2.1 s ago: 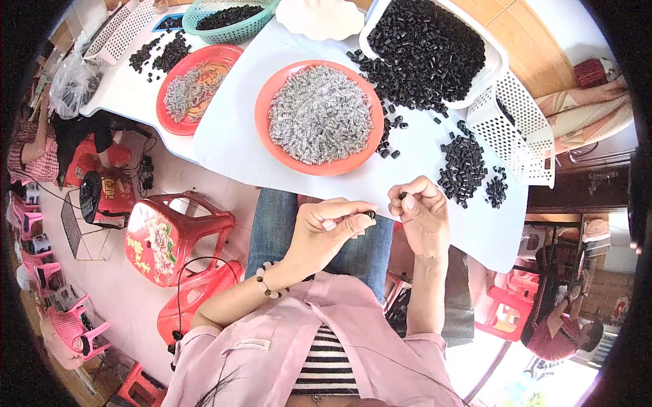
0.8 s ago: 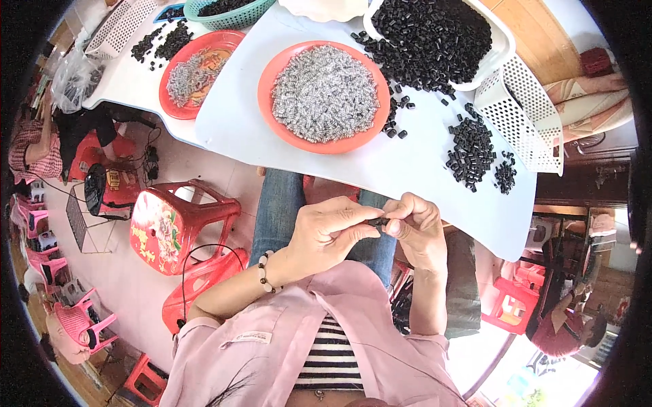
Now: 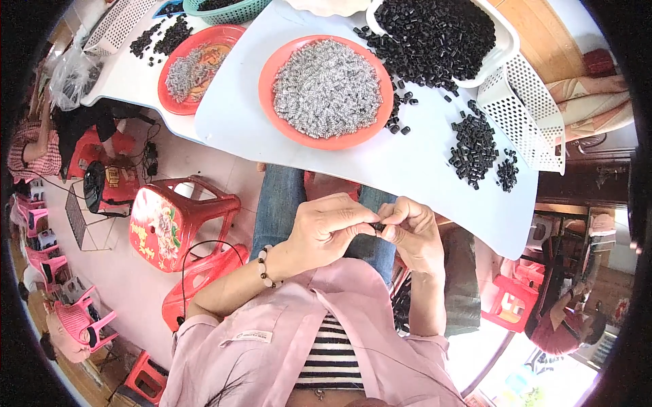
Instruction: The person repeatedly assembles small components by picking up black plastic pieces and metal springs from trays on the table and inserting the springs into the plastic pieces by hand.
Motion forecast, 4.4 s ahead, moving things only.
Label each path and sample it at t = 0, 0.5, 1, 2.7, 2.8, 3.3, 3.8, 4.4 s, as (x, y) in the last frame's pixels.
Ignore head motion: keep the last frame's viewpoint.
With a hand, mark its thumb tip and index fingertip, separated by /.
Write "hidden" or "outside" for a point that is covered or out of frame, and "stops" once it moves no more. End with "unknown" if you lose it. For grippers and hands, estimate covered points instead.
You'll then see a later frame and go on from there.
black plastic piece: (374, 226) (373, 235) (380, 226) (400, 203) (457, 164) hidden hidden hidden
black plastic piece: (381, 227) (378, 234) (384, 225) (404, 203) (461, 164) hidden hidden hidden
black plastic piece: (405, 130) (405, 130) (405, 130) (405, 130) (405, 130) (405, 130) (408, 135) (364, 182)
left hand: (370, 228)/(374, 216) (358, 233)/(377, 223) (369, 232)/(378, 213) (382, 220)/(391, 204) (380, 217)/(390, 204) (374, 214)/(381, 205) (370, 209)/(377, 198) (363, 193)/(371, 185)
right hand: (383, 232)/(389, 228) (378, 238)/(382, 233) (404, 222)/(364, 212) (411, 204)/(409, 199) (463, 168)/(463, 164) (520, 96)/(524, 91) (413, 144)/(412, 132) (374, 193)/(367, 164)

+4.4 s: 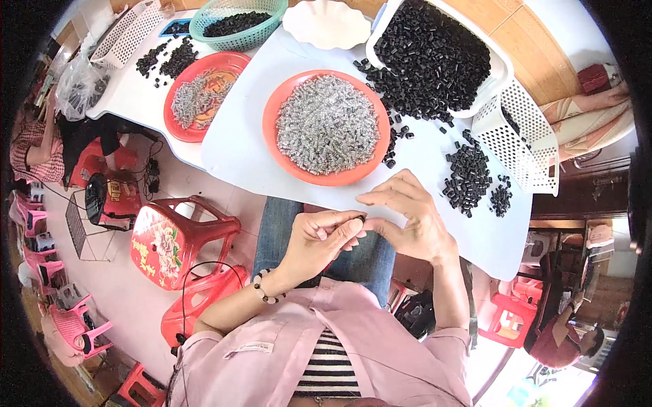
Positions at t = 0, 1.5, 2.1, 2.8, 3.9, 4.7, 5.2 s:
black plastic piece: (361, 218) hidden hidden hidden (366, 219) (372, 222) (370, 232)
left hand: (360, 226)/(368, 218) (330, 191)/(337, 176) (348, 144)/(355, 138) (341, 141)/(342, 133) (358, 212)/(365, 238) (365, 219)/(382, 223) (365, 224)/(380, 234)
right hand: (370, 226)/(364, 200) (360, 139)/(358, 122) (364, 133)/(360, 118) (364, 117)/(354, 125) (373, 219)/(374, 213) (376, 222)/(379, 216) (376, 237)/(375, 228)

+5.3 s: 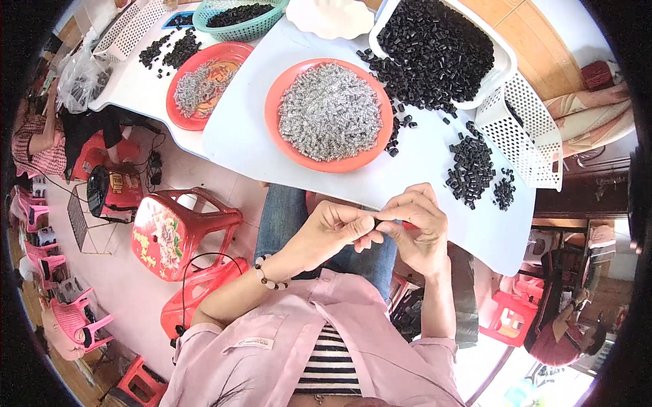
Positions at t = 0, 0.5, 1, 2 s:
black plastic piece: hidden hidden (401, 125) (405, 158)
left hand: (372, 218)/(386, 224) (374, 220)/(383, 212) (364, 217)/(375, 211) (369, 222)/(375, 214)
right hand: (382, 226)/(381, 216) (414, 162)/(414, 152) (411, 130)/(408, 121) (420, 161)/(422, 153)

